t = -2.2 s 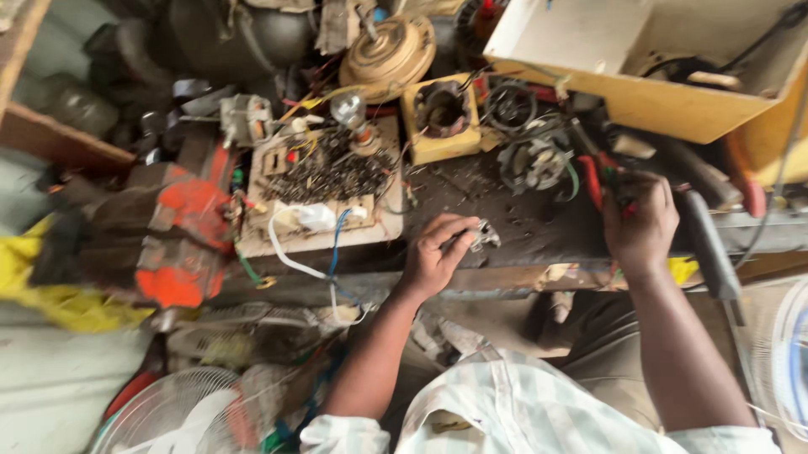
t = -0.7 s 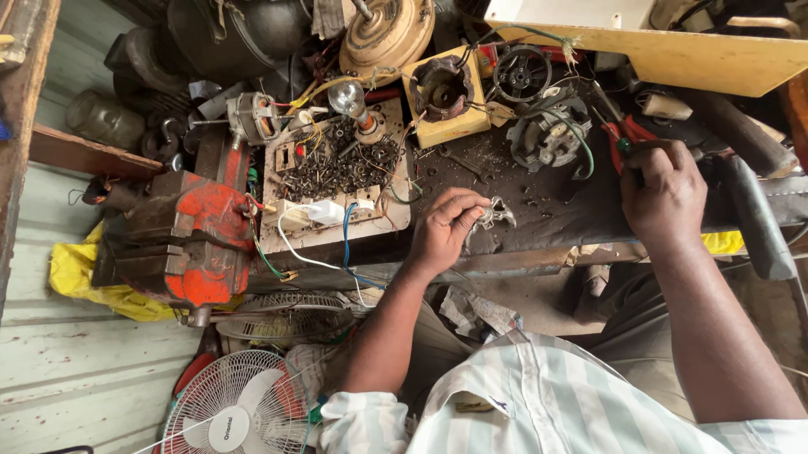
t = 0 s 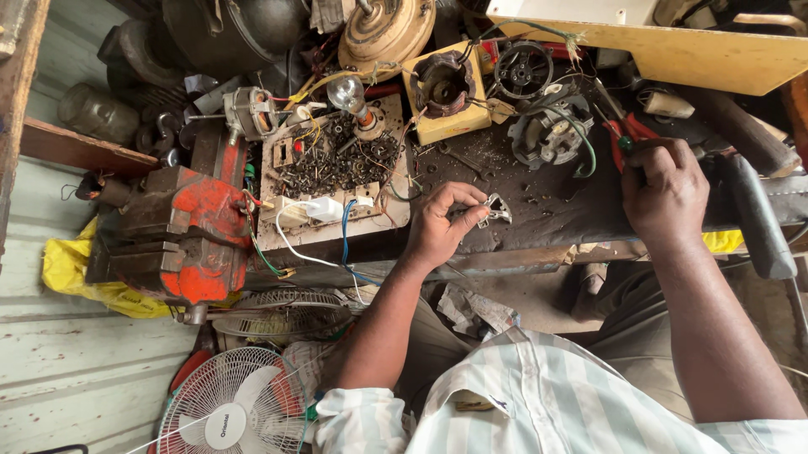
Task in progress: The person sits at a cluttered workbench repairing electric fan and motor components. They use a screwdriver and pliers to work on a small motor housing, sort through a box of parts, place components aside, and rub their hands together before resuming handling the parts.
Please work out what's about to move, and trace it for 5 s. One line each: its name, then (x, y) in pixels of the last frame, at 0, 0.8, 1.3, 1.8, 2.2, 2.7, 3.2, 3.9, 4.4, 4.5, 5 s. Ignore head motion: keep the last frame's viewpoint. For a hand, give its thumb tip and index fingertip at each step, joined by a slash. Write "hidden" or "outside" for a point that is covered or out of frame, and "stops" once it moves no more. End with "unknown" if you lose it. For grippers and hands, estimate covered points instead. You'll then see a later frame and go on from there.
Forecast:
small silver metal motor bracket: (492, 211) (493, 211) (494, 211) (490, 216) (489, 217) (486, 218) (486, 218) (495, 197) (498, 196) (498, 197) (508, 194)
left hand: (485, 212)/(473, 206) (480, 213)/(483, 203) (487, 209)/(472, 207) (479, 225)/(476, 209) (478, 219)/(474, 212) (465, 197)/(464, 187) (467, 195)/(468, 188) (489, 175)/(488, 169) (500, 171)/(506, 165) (500, 172)/(507, 168) (505, 174)/(511, 171)
right hand: (634, 164)/(638, 168) (635, 163)/(640, 168) (636, 167)/(640, 170) (631, 166)/(636, 170) (631, 168)/(638, 172) (626, 168)/(636, 174) (650, 162)/(666, 163) (494, 194)/(489, 171) (509, 178)/(507, 161) (514, 176)/(511, 159) (514, 183)/(510, 163)

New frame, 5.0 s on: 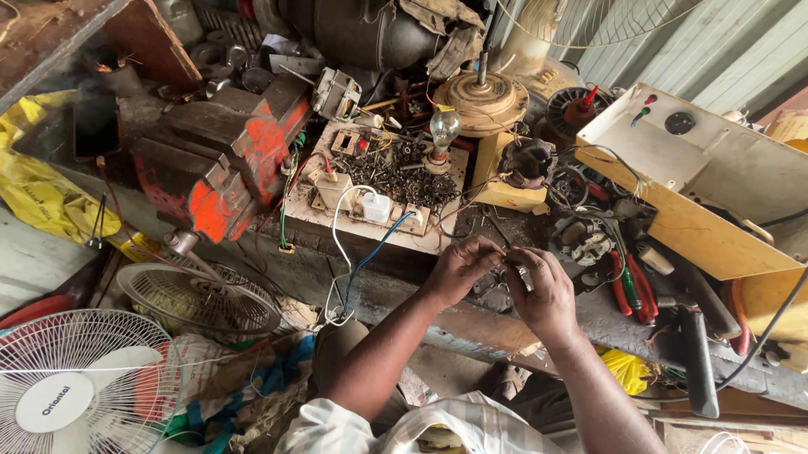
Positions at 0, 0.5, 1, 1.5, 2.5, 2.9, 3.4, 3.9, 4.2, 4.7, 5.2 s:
small silver metal motor bracket: (513, 274) (509, 272) (512, 276) (513, 279) (503, 282) (497, 280) (485, 276) (490, 267) (499, 278) (521, 296) (526, 279)
left hand: (497, 259)/(501, 258) (496, 264)/(499, 262) (494, 265)/(495, 264) (490, 268)/(492, 265) (508, 297)/(506, 273) (491, 293)/(491, 270) (483, 286)/(481, 259) (485, 274)/(479, 251) (501, 292)/(494, 263) (539, 324)/(533, 288) (548, 295)/(539, 266)
right hand: (508, 269)/(517, 251) (506, 262)/(513, 242) (503, 272)/(516, 247) (502, 277)/(509, 259) (529, 275)/(523, 265) (549, 289)/(558, 284) (545, 281)/(555, 285) (550, 279)/(559, 282) (573, 288)/(578, 286) (616, 310)/(636, 300) (620, 278)/(643, 267)

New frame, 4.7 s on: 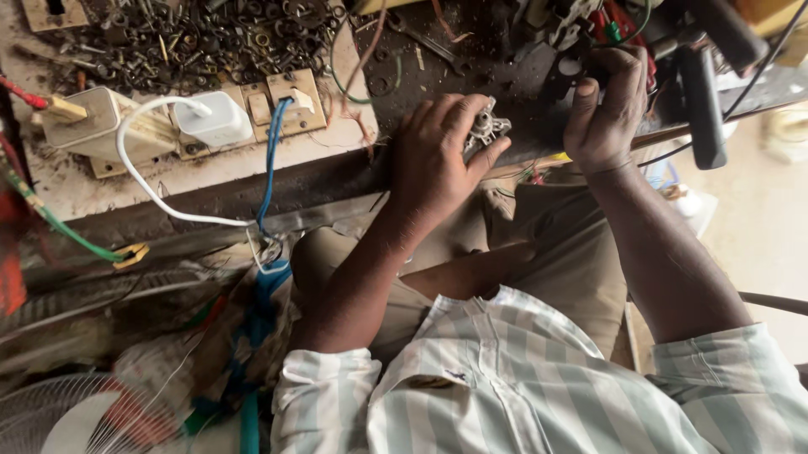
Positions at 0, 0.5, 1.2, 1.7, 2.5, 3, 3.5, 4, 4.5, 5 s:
small silver metal motor bracket: (485, 127) (484, 77) (443, 87) (451, 166) (480, 211) (438, 179) (401, 152) (415, 154) (441, 162) (440, 159)
left hand: (504, 141)/(485, 101) (503, 99)/(480, 65) (465, 109)/(446, 69) (477, 176)/(456, 131) (501, 218)/(487, 166) (464, 193)/(451, 147) (429, 167)/(418, 127) (436, 167)/(420, 126) (453, 173)/(442, 142) (460, 180)/(443, 137)
right hand: (582, 77)/(598, 52) (572, 30)/(597, 1) (531, 48)/(548, 24) (581, 116)/(597, 104) (571, 148)/(592, 135) (537, 126)/(553, 116) (501, 125)/(514, 119) (512, 129)/(525, 129) (526, 128)/(539, 131) (516, 127)/(526, 122)

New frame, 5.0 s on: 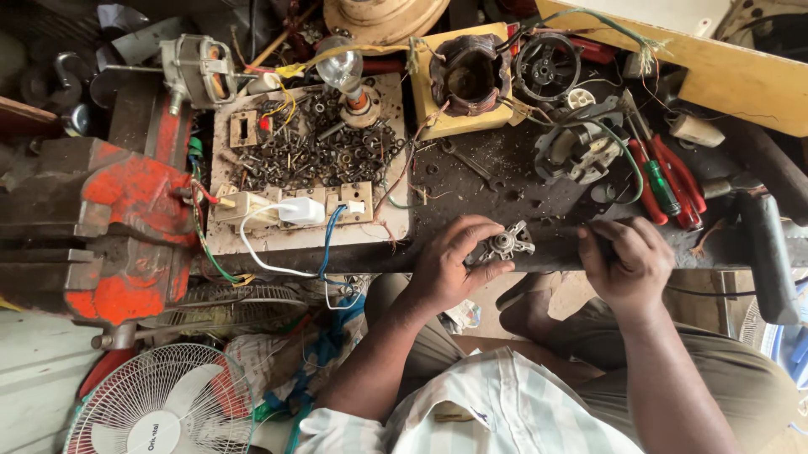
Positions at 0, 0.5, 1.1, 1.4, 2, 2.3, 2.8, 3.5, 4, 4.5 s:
small silver metal motor bracket: (505, 243) (503, 238) (508, 238) (505, 239) (511, 235) (512, 233) (517, 233) (499, 242) stops
left hand: (510, 269)/(498, 229) (512, 257)/(501, 218) (518, 256)/(507, 218) (513, 256)/(501, 218) (520, 250)/(507, 213) (523, 250)/(511, 212) (529, 254)/(513, 211) (368, 164)/(364, 158) (383, 156)/(381, 151) (377, 151)/(376, 153)
right hand: (581, 228)/(590, 226) (520, 195)/(531, 185) (556, 208)/(557, 196) (562, 202)/(566, 191) (560, 198)/(563, 192) (557, 200)/(562, 195) (563, 202)/(566, 198) (558, 199)/(564, 195) (551, 196)/(555, 191) (553, 199)/(556, 193)

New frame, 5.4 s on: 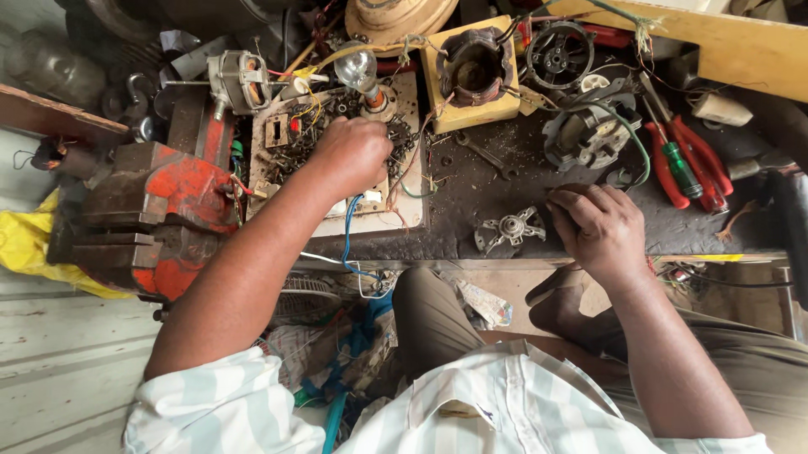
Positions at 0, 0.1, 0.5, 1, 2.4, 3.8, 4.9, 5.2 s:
left hand: (378, 166)/(377, 160) (376, 166)/(377, 159) (376, 168)/(378, 156) (376, 145)/(371, 135) (544, 314)/(533, 256) (577, 350)/(575, 271) (499, 261)/(479, 214) (506, 246)/(495, 209)
right hand: (553, 208)/(556, 198) (552, 208)/(553, 197) (551, 210)/(546, 195) (560, 208)/(566, 197) (703, 226)/(573, 171) (696, 235)/(576, 176) (721, 206)/(612, 176) (718, 189)/(608, 163)

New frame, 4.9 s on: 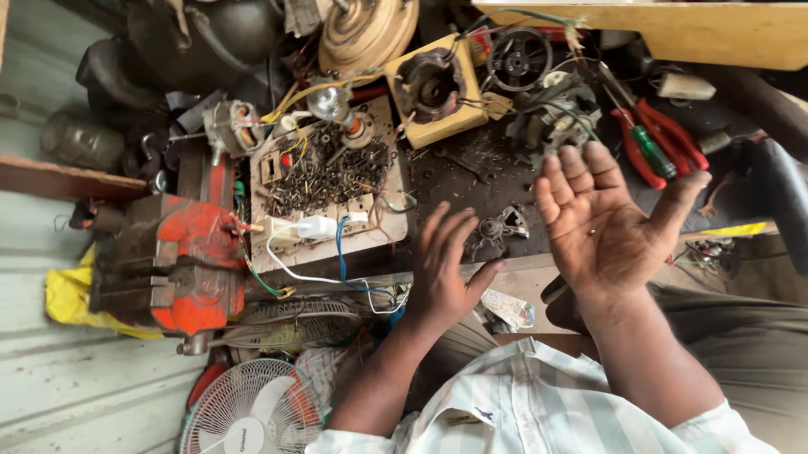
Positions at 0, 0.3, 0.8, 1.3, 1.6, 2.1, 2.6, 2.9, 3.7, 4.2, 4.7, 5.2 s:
small silver metal motor bracket: (499, 228) (495, 229) (500, 236) (502, 236) (507, 241) (529, 226) (519, 224) (517, 223) (489, 223) (521, 214) (520, 210) (518, 205)
tiny metal nut: (591, 232) (589, 223) (593, 206) (576, 205) (567, 215) hidden hidden hidden (568, 205) (616, 213) hidden hidden
left hand: (499, 263)/(472, 219) (506, 248)/(489, 213) (528, 254)/(518, 214) (531, 252)/(518, 200) (527, 254)/(526, 206) (537, 232)/(535, 195) (525, 234)/(523, 193) (524, 236)/(519, 199) (500, 228)/(485, 213) (517, 236)/(505, 220) (565, 241)/(569, 227) (547, 253)/(541, 244)
right hand: (710, 180)/(593, 165) (705, 164)/(588, 154) (706, 135)/(589, 127) (679, 142)/(571, 134) (670, 156)/(563, 146) (642, 158)/(539, 146) (604, 163)/(514, 157) (598, 167)/(509, 164) (641, 145)/(561, 150) (709, 146)/(613, 158) (696, 164)/(586, 156) (638, 200)/(566, 174)

